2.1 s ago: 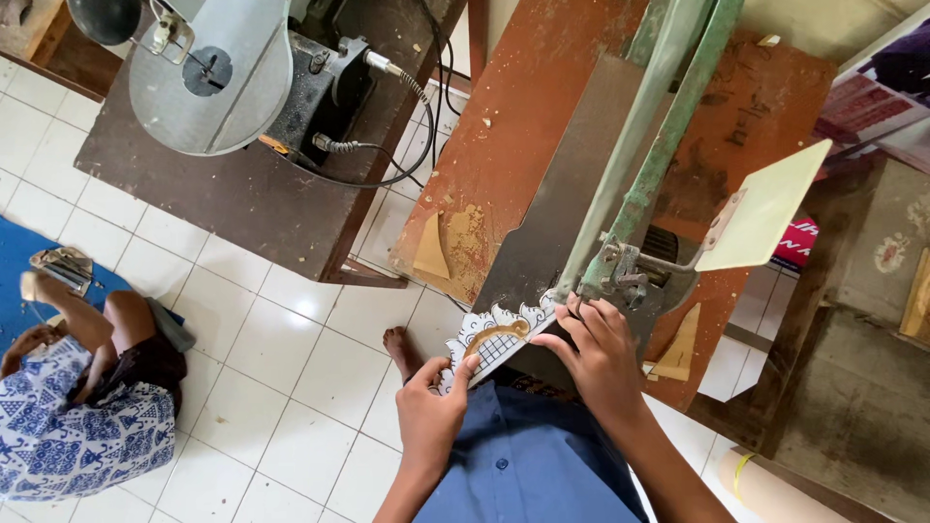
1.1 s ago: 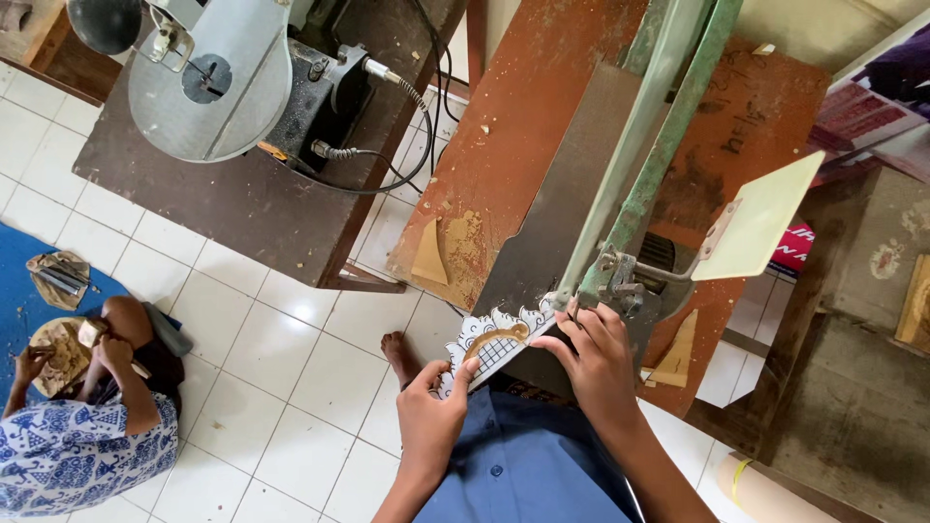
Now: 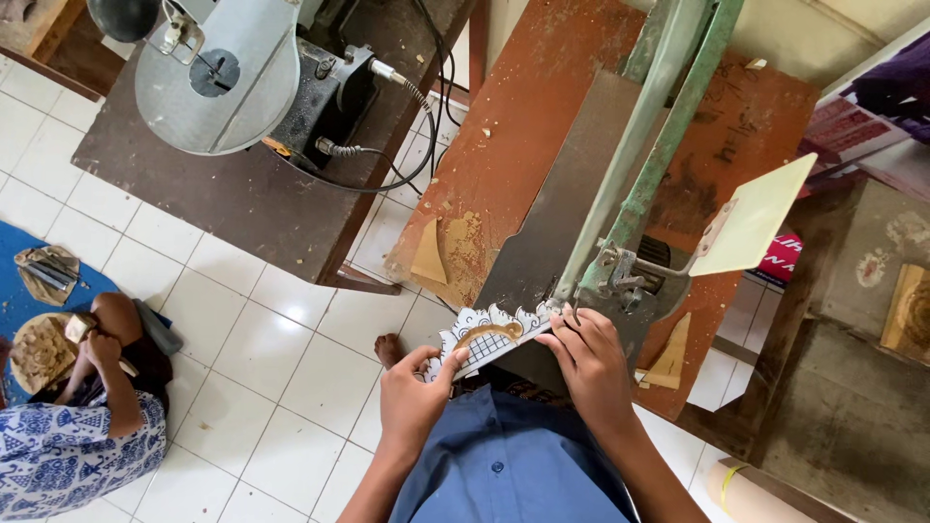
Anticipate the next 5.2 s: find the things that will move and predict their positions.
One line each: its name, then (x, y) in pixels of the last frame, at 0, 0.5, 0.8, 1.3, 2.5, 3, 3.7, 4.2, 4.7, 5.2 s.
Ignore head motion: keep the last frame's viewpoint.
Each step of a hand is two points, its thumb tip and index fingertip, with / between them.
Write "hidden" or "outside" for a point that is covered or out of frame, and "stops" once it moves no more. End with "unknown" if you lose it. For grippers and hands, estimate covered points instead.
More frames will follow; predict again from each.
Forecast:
ornamental wood piece with white paper pattern: (487, 338) (482, 330) (479, 324) (474, 306) (475, 278) (476, 289) (478, 276) (484, 255) (489, 247) (494, 241)
left hand: (463, 352)/(446, 366) (461, 344)/(440, 345) (459, 335)/(438, 334) (451, 310)/(435, 310) (453, 273)/(437, 266) (456, 290)/(438, 288) (455, 274)/(438, 267) (471, 243)/(455, 232) (478, 233)/(466, 222) (484, 226)/(473, 212)
right hand: (541, 339)/(552, 318) (536, 335)/(550, 319) (531, 331)/(549, 316) (527, 326)/(546, 318) (527, 312)/(540, 326) (531, 315)/(544, 324) (533, 315)/(542, 323) (534, 322)/(535, 312) stops

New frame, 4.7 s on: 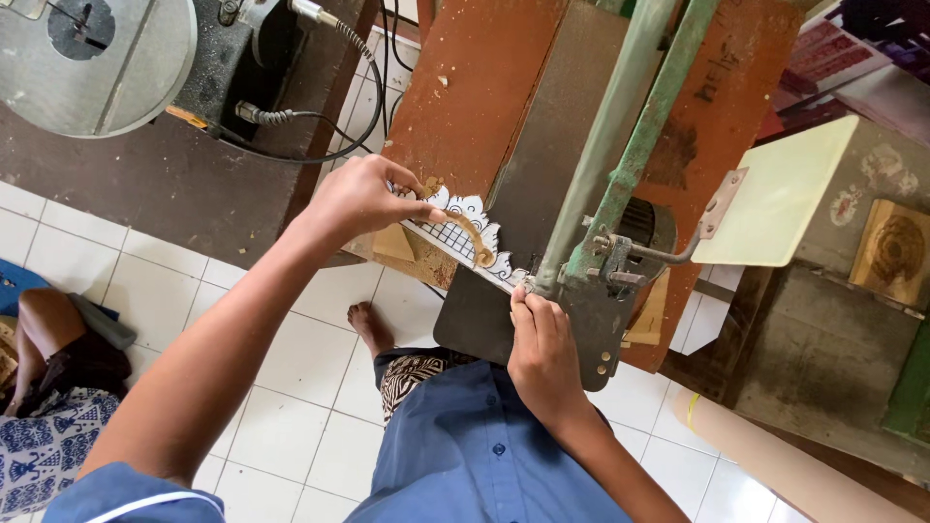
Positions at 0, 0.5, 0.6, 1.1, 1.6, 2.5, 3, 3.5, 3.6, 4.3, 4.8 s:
ornamental wood piece with white paper pattern: (458, 230) (462, 223) (462, 222) (452, 240) (405, 328) (370, 434) (389, 403) (421, 359) (422, 349) (432, 351) (354, 347)
left hand: (443, 216)/(429, 202) (450, 207)/(435, 189) (450, 207)/(436, 188) (427, 230)/(419, 228) (377, 332)/(364, 322) (318, 447)/(298, 440) (341, 424)/(320, 408) (386, 380)/(369, 373) (391, 368)/(375, 358) (404, 370)/(387, 371) (319, 375)/(318, 372)
right hand: (515, 312)/(514, 291) (515, 313)/(511, 291) (513, 314)/(512, 291) (515, 315)/(515, 297) (527, 374)/(526, 343) (578, 390)/(595, 429) (580, 388)/(594, 422) (601, 399)/(595, 384) (602, 391)/(597, 379) stops

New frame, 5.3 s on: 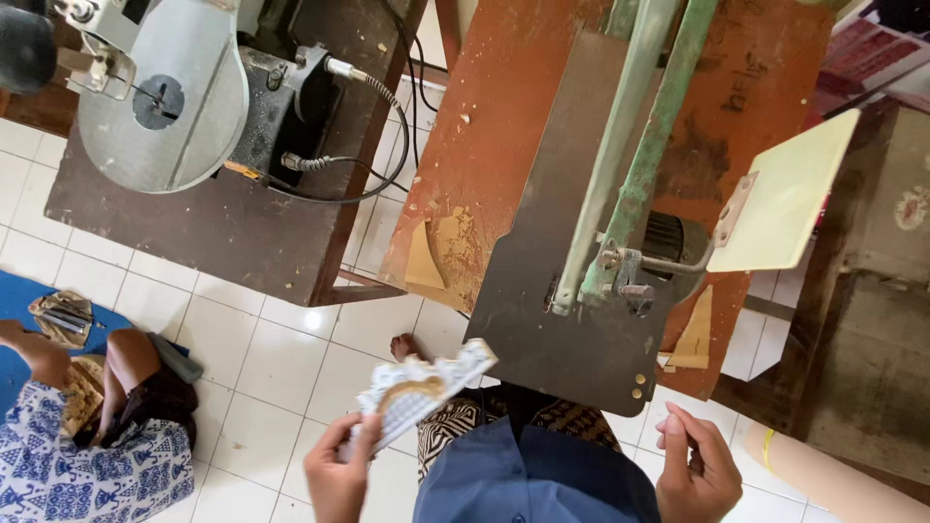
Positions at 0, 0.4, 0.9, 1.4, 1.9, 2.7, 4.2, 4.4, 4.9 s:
ornamental wood piece with white paper pattern: (411, 397) (471, 374) (468, 364) (465, 327) (481, 380) (537, 404) (548, 399) stops
left hand: (374, 423)/(372, 420) (437, 393)/(425, 394) (439, 380)/(423, 375) (440, 329)/(424, 315) (460, 405)/(459, 414) (544, 431)/(579, 486) (548, 427)/(554, 423) stops
right hand: (677, 418)/(667, 406) (629, 412)/(630, 393) (557, 373)/(573, 340) (552, 355)/(563, 326) (561, 354)/(555, 326) (515, 406)/(552, 341) (535, 387)/(561, 334) stops

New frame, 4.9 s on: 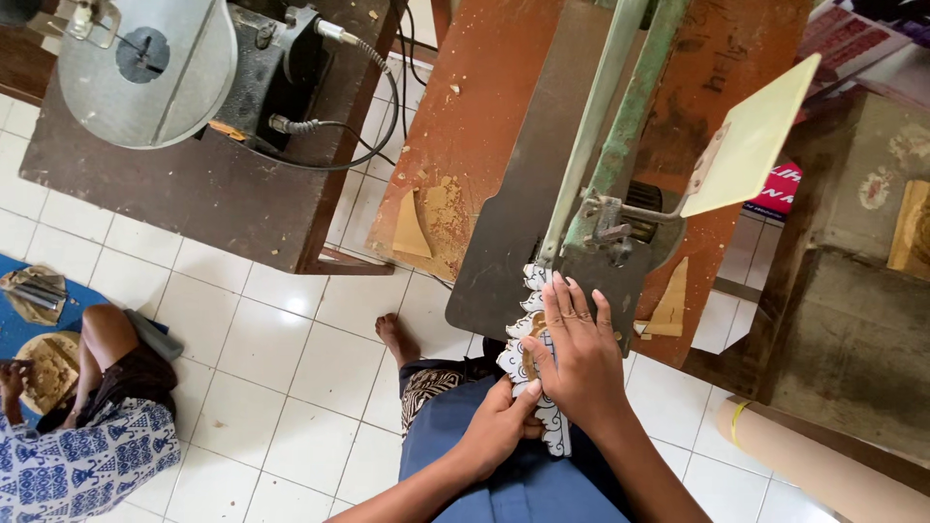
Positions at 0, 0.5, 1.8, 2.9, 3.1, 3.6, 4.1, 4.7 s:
left hand: (537, 382)/(539, 386) (539, 381)/(539, 389) (548, 380)/(544, 390) (552, 377)/(551, 385) (554, 376)/(554, 383) (561, 374)/(559, 386) (559, 372)/(562, 381) (552, 374)/(550, 385)
right hand: (524, 339)/(547, 287) (528, 334)/(547, 286) (536, 330)/(549, 284) (539, 323)/(550, 280) (541, 322)/(550, 278) stops

